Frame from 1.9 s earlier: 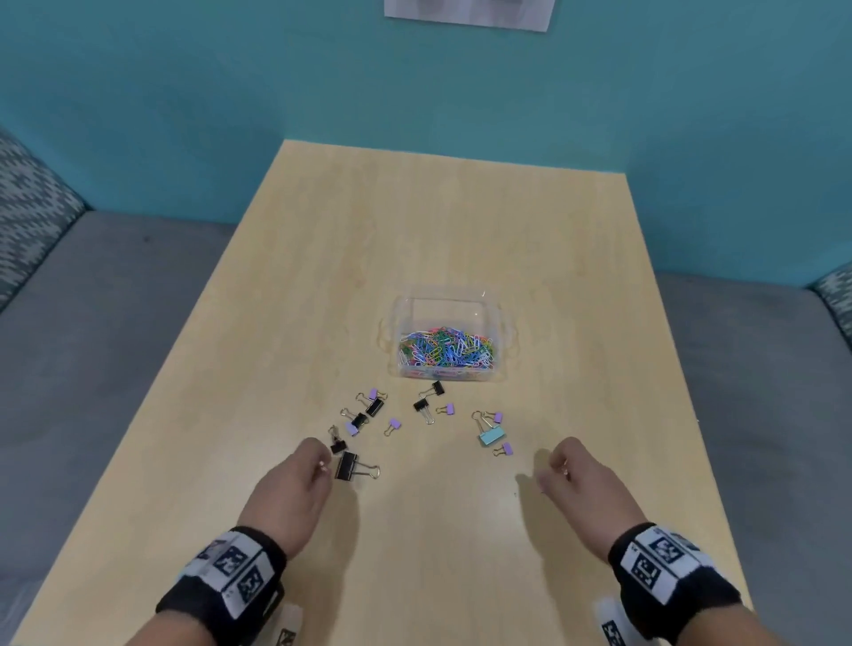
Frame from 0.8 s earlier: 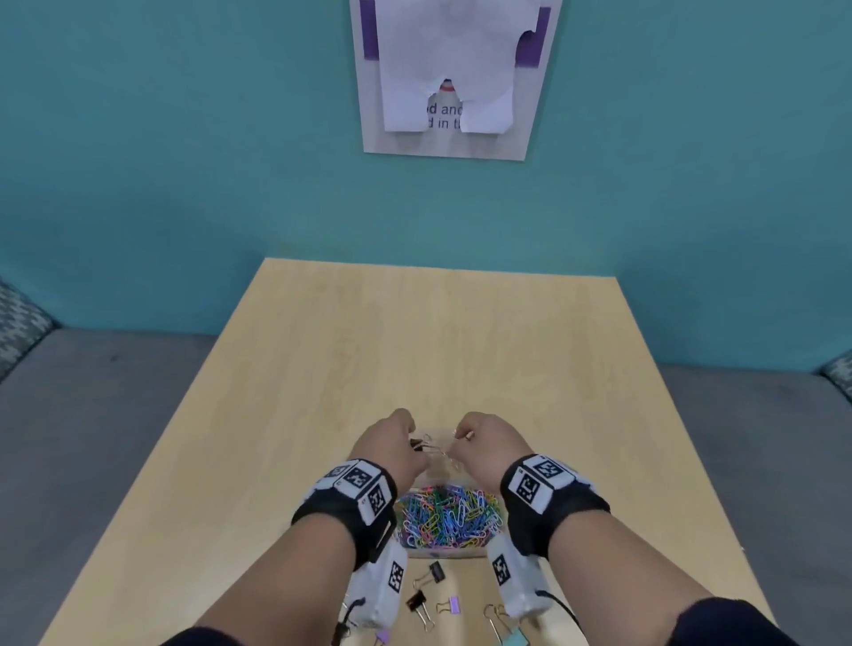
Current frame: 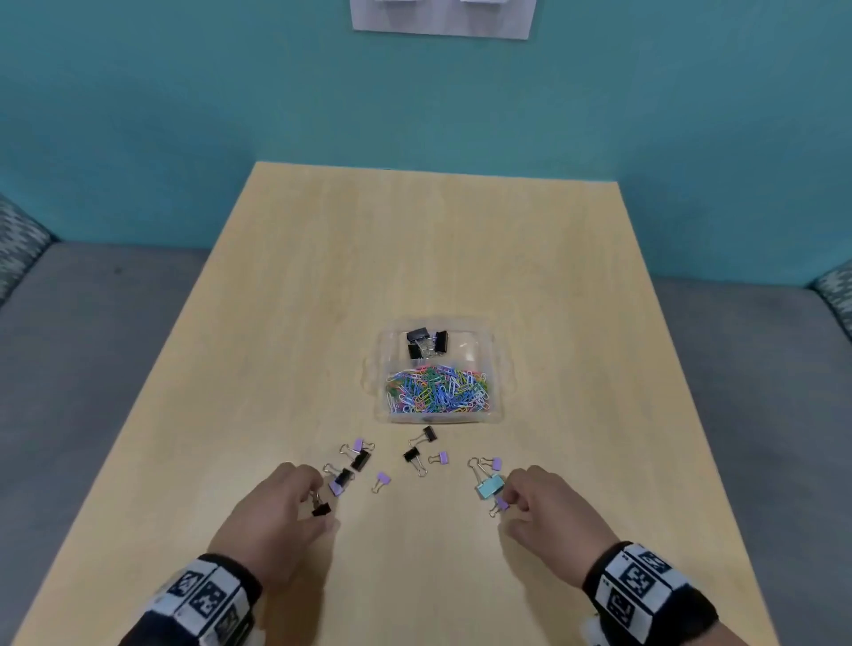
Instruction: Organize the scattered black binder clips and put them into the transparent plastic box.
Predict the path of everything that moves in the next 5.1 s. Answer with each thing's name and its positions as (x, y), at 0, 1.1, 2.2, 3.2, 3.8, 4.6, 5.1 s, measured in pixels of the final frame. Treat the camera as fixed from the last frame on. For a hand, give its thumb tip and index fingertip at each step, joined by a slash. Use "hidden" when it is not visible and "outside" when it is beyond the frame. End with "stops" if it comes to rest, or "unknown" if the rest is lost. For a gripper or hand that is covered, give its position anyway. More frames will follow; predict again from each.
teal binder clip: (490, 486) (490, 486) (472, 353) (439, 355) stops
small purple binder clip: (501, 503) hidden hidden (473, 345) stops
left hand: (333, 518)/(321, 498) (284, 493)/(301, 486) (401, 342)/(386, 339) (332, 464)/(335, 447) (329, 486)/(326, 484) (332, 491)/(332, 486) (333, 494)/(340, 484)
right hand: (509, 521)/(504, 508) (523, 487)/(516, 498) (483, 359)/(483, 360) (509, 487)/(491, 458) (509, 477)/(498, 471) (440, 464)/(442, 460) (458, 474)/(456, 460)

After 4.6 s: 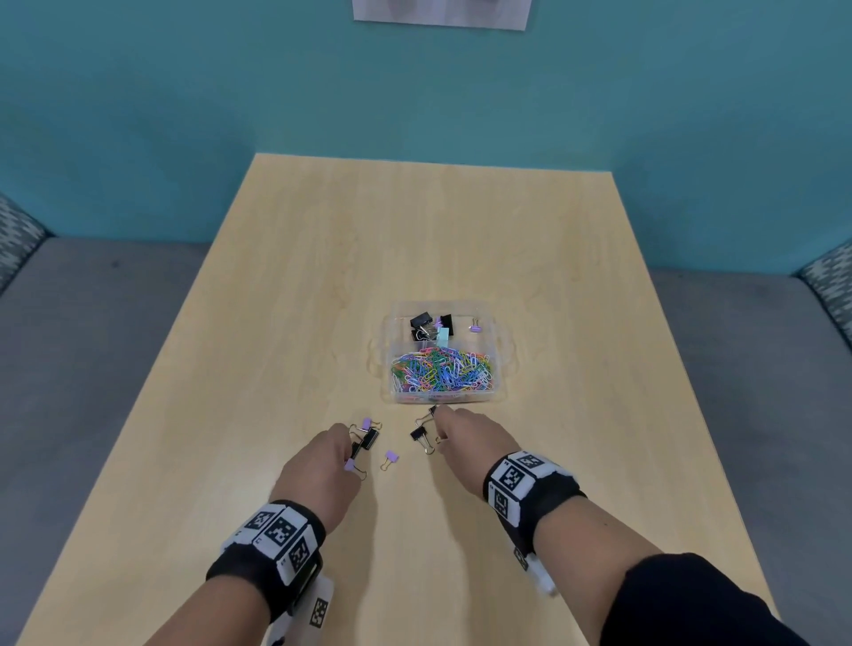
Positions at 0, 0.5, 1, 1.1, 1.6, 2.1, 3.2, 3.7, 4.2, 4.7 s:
black binder clip: (370, 438) (370, 438) (370, 438) (370, 438) (376, 431) (377, 432) (377, 430) (378, 442) (379, 455) (388, 457)
small black binder clip: (433, 412) (433, 412) (433, 412) (433, 412) (433, 412) (433, 412) (433, 412) (424, 419) (407, 444) hidden
left hand: (342, 467)/(342, 463) (343, 470)/(350, 461) (346, 482)/(358, 483) (344, 471)/(361, 461) (393, 455)/(367, 446) (386, 437)/(365, 436) (375, 443)/(372, 433) (378, 447)/(369, 431) (362, 460)/(364, 455) (364, 458)/(357, 456)
right hand: (447, 441)/(449, 436) (465, 449)/(462, 436) (469, 450)/(459, 442) (476, 445)/(461, 438) (404, 456)/(427, 436) (427, 453)/(430, 437) (465, 312)/(469, 310) (444, 433)/(438, 408) (419, 442)/(417, 435) (424, 455)/(411, 445)

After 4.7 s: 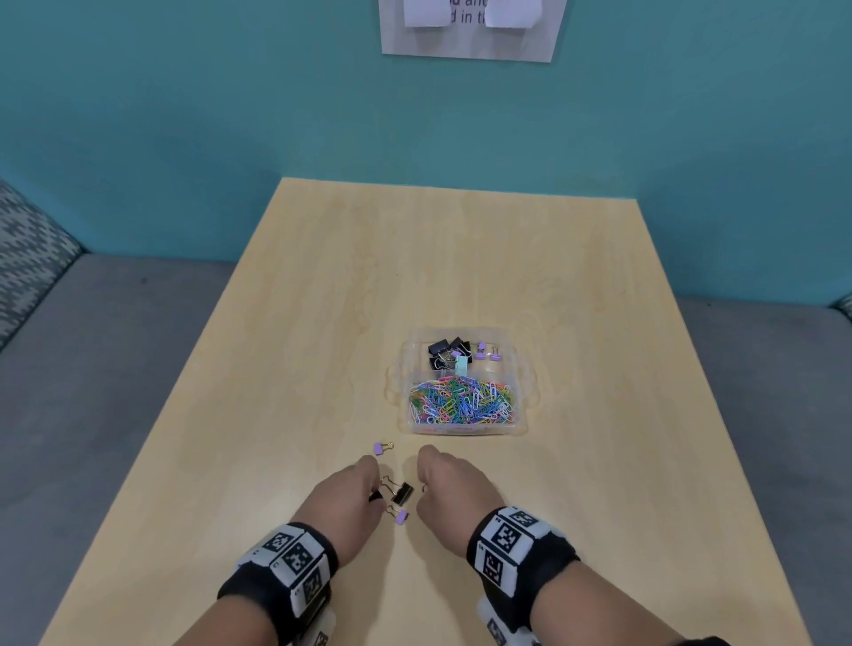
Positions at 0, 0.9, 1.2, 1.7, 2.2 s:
black binder clip: (403, 494) (439, 463) (451, 452) (466, 399) (479, 356)
left hand: (378, 494)/(371, 491) (386, 496)/(384, 489) (381, 480)/(368, 480) (438, 327)/(431, 323) (385, 463)/(383, 448)
right hand: (441, 495)/(427, 484) (414, 484)/(425, 484) (434, 434)/(434, 431) (483, 335)/(477, 324) (390, 523)/(405, 499)

